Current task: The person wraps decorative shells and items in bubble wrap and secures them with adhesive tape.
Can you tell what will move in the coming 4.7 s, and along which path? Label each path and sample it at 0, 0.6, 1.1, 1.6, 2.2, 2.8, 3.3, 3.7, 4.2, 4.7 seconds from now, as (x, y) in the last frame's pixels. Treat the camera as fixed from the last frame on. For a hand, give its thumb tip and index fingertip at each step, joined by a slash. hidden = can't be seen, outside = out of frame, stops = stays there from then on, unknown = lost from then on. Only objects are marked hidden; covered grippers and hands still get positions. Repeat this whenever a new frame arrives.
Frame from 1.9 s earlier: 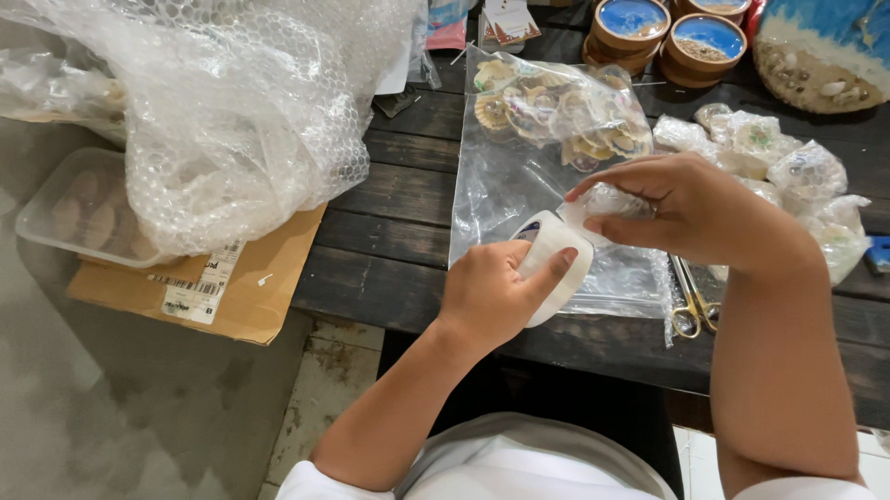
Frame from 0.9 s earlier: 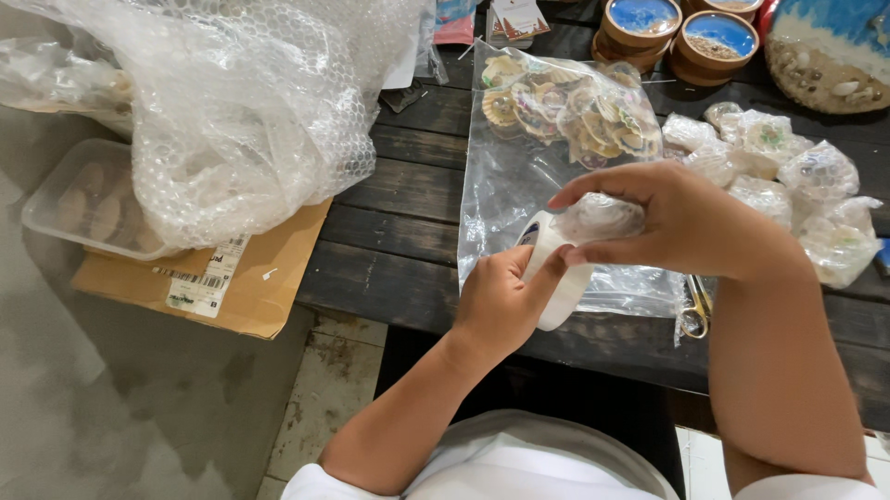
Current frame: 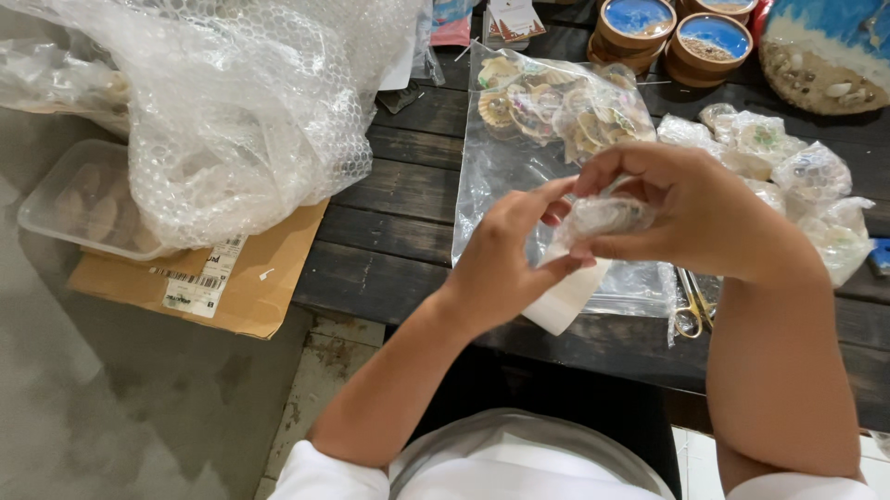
roll of clear tape: (567, 289) (567, 270) (573, 278) (564, 263) (562, 262) (558, 252) (557, 251) (555, 256) (553, 253) (567, 213)
bubble-wrapped shell: (609, 219) (585, 189) (592, 197) (596, 196) (594, 183) (592, 164) (590, 167) (591, 170) (592, 169) (541, 118)
gold-handled scissors: (688, 294) (688, 294) (688, 294) (684, 273) (712, 314) (743, 341) (806, 276) (690, 246) (667, 233) (665, 226)
small bubble wrap sheet: hidden (700, 255) (700, 255) (700, 255) (711, 313) (712, 307) (686, 327) stops
left hand: (593, 263)/(578, 184) (586, 226)/(567, 199) (593, 224)/(584, 203) (594, 224)/(588, 197) (595, 211)/(585, 193) (592, 193)/(590, 160) (591, 194)/(587, 159) (590, 197)/(588, 164) (588, 194)/(586, 159) (559, 161)/(529, 121)
right hand: (585, 252)/(578, 202) (564, 309)/(604, 276) (572, 298)/(608, 263) (682, 321)/(699, 302) (725, 369)/(732, 333) (751, 365)/(754, 315) (797, 358)/(850, 290) (748, 315)/(723, 237) (726, 278)/(694, 227) (723, 263)/(705, 235)

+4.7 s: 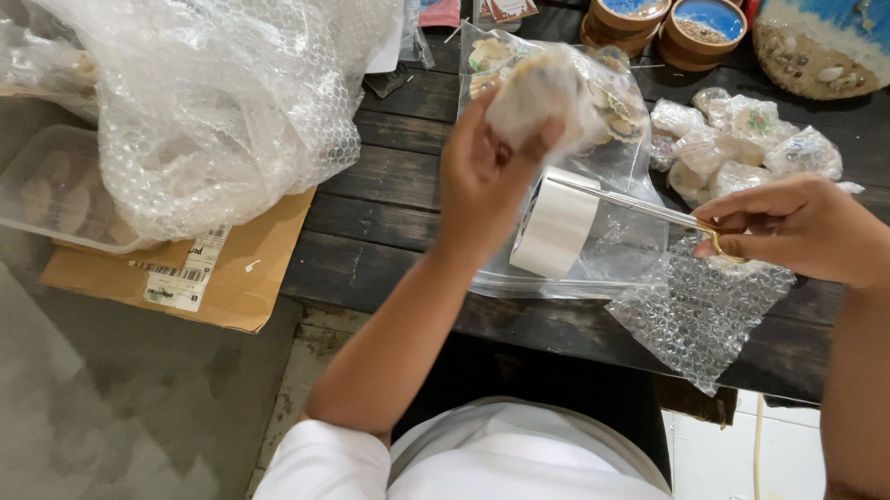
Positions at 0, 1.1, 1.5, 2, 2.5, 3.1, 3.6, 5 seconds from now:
roll of clear tape: (555, 224) (555, 224) (555, 224) (555, 224) (555, 224) (555, 224) (555, 224) (525, 198)
bubble-wrapped shell: (538, 100) (573, 231) (565, 232) (573, 241) (579, 239) (590, 258) (586, 258) (799, 162)
gold-handled scissors: (661, 212) (651, 238) (676, 250) stops
left hand: (557, 145)/(525, 104) (588, 257)/(567, 224) (585, 247)/(543, 239) (598, 252)/(552, 246) (612, 260)/(565, 248) (597, 229)/(574, 288) (596, 223)/(576, 286) (537, 258)/(516, 221)
right hand: (716, 249)/(699, 221) (656, 279)/(673, 247) (674, 270)/(679, 221) (612, 268)/(628, 224) (604, 262)/(634, 209) (595, 286)/(639, 224) (592, 293)/(643, 222) (824, 147)/(852, 138)

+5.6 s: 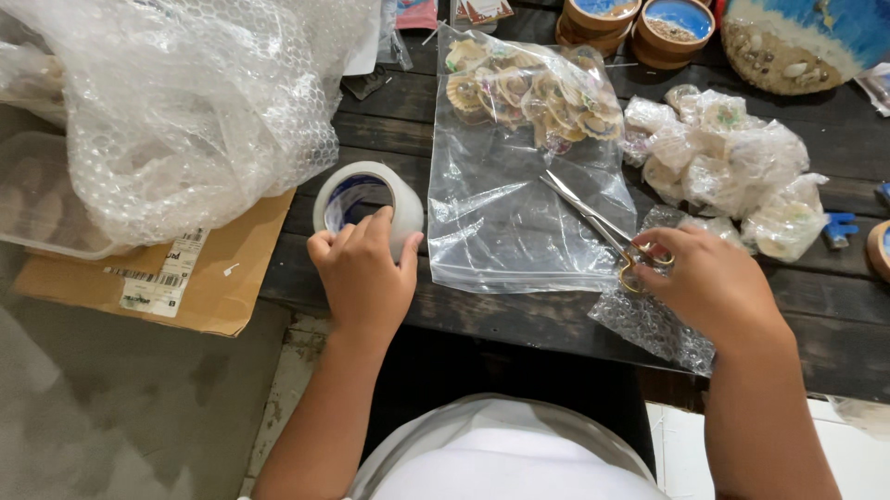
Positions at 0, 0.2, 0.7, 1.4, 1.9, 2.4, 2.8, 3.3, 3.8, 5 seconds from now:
gold-handled scissors: (605, 229) (608, 232) (614, 242) (662, 261) (654, 254) stops
small bubble wrap sheet: (656, 312) (656, 312) (669, 341) (538, 236) (530, 232) (558, 199) (582, 190) (593, 192) (592, 193) (551, 221)
left hand: (415, 236)/(392, 217) (413, 234)/(391, 209) (632, 355)/(649, 349) (521, 283)/(533, 265) (505, 280)/(512, 275) (545, 245)/(545, 220) (574, 240)/(576, 220) (586, 245)/(590, 226) (585, 245)/(588, 220) (554, 321)/(564, 274)
right hand: (634, 267)/(636, 247) (631, 272)/(635, 246) (643, 284)/(642, 272) (673, 310)/(690, 307) (653, 301)/(654, 289) (548, 271)/(558, 283) (547, 261)/(556, 274) (566, 248)/(568, 253) (554, 254)/(552, 254) (607, 286)/(605, 279)

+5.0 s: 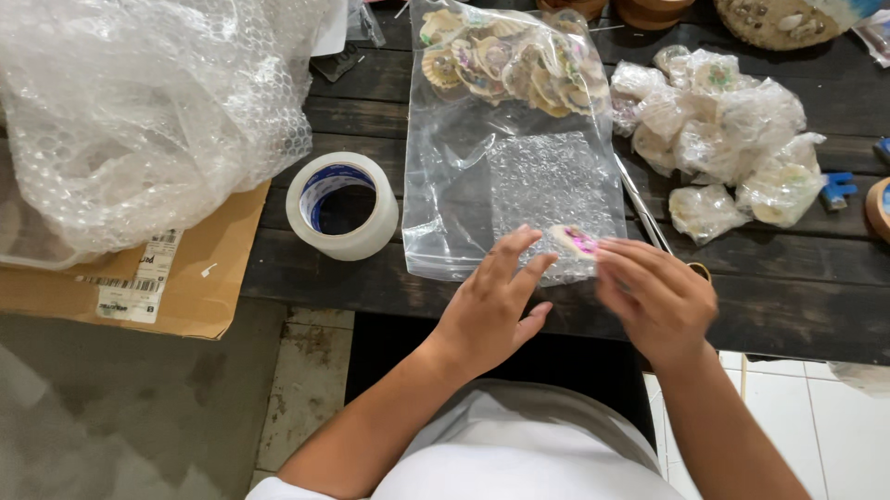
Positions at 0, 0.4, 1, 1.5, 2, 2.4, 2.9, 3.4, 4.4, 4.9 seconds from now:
small bubble wrap sheet: (548, 199) (548, 199) (548, 199) (548, 199) (548, 199) (548, 199) (548, 199) (523, 204) (541, 200) (549, 197)
shell with purple decoration: (576, 242) (545, 251) (532, 271) (531, 275) (524, 288) (520, 292) (558, 242) (535, 249) (547, 250) (542, 243)
left hand: (545, 303)/(553, 255) (534, 295)/(529, 273) (520, 284)/(521, 261) (511, 276)/(518, 281) (508, 284)/(518, 254) (508, 283)/(524, 260) (533, 299)/(526, 260) (524, 283)/(523, 278) (529, 251)/(529, 255) (539, 263)/(533, 253)
right hand: (597, 265)/(594, 259) (567, 259)/(562, 259) (553, 285)/(548, 285) (543, 292)/(538, 296) (527, 314)/(526, 321) (520, 318)/(515, 319) (569, 227)/(551, 216) (545, 282)/(542, 269) (557, 274)/(549, 265) (560, 256)/(557, 248)

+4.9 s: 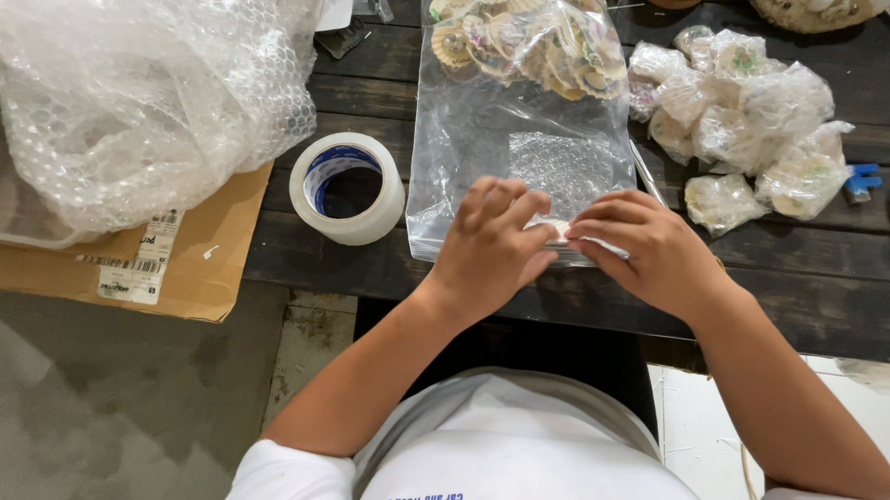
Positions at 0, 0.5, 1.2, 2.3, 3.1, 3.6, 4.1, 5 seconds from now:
small bubble wrap sheet: (566, 181) (569, 176) (576, 195) (566, 253) (589, 222) (582, 226) (567, 222) (554, 216)
shell with purple decoration: (553, 229) (564, 213) hidden (563, 255) (588, 220) (580, 219) (563, 225) (548, 220)
left hand: (550, 250)/(545, 238) (562, 212)/(554, 207) (577, 164)/(571, 170) (572, 235)/(574, 232) (558, 223)/(571, 249) (559, 225)/(568, 243) (552, 210)/(553, 182) (545, 184)/(550, 176)
right hand: (572, 243)/(569, 234) (573, 218)/(570, 209) (576, 230)/(573, 220) (575, 279)/(572, 252) (614, 222)/(605, 209) (605, 230)/(614, 217) (597, 222)/(590, 225) (558, 236)/(560, 200)

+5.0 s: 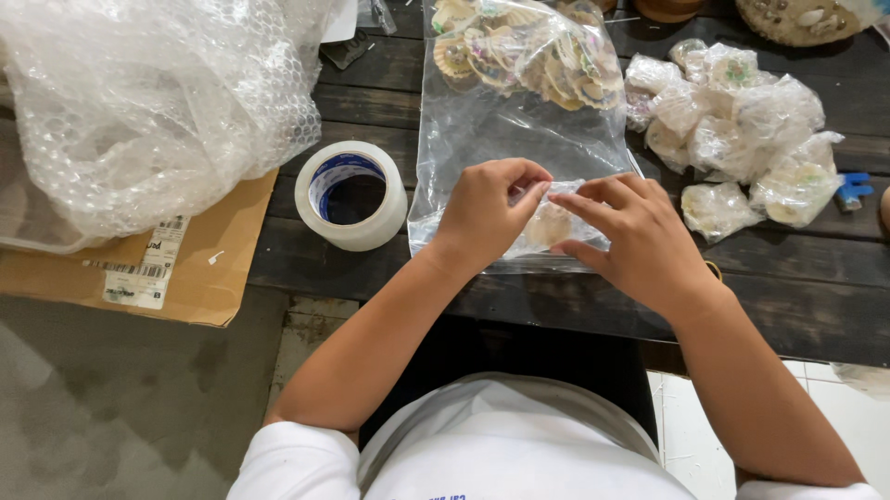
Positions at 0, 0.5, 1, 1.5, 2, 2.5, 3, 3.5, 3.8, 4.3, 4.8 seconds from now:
small bubble wrap sheet: (553, 219) (560, 220) (558, 236) (582, 229) (539, 249) (543, 247) (553, 242) (564, 297) (562, 299) (550, 300) (547, 294)
shell with purple decoration: (548, 225) (550, 227) (550, 237) (579, 229) (542, 262) (543, 252) (549, 244) (560, 302) (559, 305) (548, 300) (546, 296)
left hand: (544, 190)/(549, 183) (546, 230)/(550, 218) (542, 254)/(538, 234) (552, 231)/(559, 218) (534, 280)/(535, 267) (532, 267)/(524, 264) (541, 269)/(522, 200) (549, 324)/(551, 245) (548, 334)/(546, 245) (546, 318)/(546, 276) (547, 305)/(542, 279)
right hand: (557, 241)/(559, 206) (561, 241)/(575, 206) (566, 250)/(565, 220) (585, 250)/(590, 217) (551, 278)/(546, 260) (554, 264)/(557, 227) (556, 278)/(579, 200) (571, 284)/(554, 267) (592, 276)/(554, 258) (574, 298)/(556, 274) (561, 305)/(557, 287)

